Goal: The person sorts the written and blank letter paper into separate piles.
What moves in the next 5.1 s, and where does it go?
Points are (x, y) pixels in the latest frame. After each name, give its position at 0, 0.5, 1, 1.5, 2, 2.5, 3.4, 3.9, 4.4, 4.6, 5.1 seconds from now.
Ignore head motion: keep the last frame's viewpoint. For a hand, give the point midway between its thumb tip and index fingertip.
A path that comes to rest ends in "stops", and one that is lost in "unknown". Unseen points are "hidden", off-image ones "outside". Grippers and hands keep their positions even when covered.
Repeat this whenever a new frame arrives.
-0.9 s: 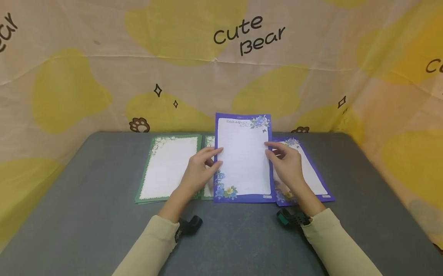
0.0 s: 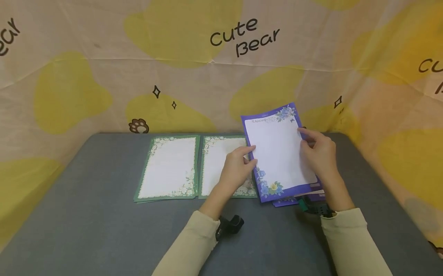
blue floral-bordered letter paper: (280, 153) (285, 161) (284, 168) (284, 170) (285, 171) (283, 168) stops
left hand: (254, 154) (262, 165) (264, 169) (264, 170) (265, 163) (267, 158) (217, 161) (213, 172) (212, 170) (213, 169) (212, 163)
right hand: (299, 134) (304, 144) (301, 152) (301, 155) (302, 156) (300, 156) (241, 168) (236, 174) (240, 166) (246, 157) (246, 157)

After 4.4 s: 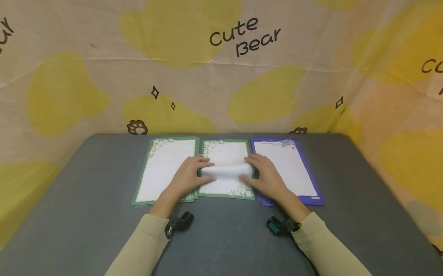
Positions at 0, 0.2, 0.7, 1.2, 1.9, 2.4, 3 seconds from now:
green floral-bordered letter paper: (226, 167) (226, 167) (229, 165) (230, 161) (208, 156) (179, 160) (169, 169)
left hand: (212, 172) (212, 171) (212, 165) (205, 158) (185, 150) (158, 152) (149, 163)
right hand: (241, 167) (246, 159) (246, 158) (248, 156) (226, 152) (198, 155) (187, 163)

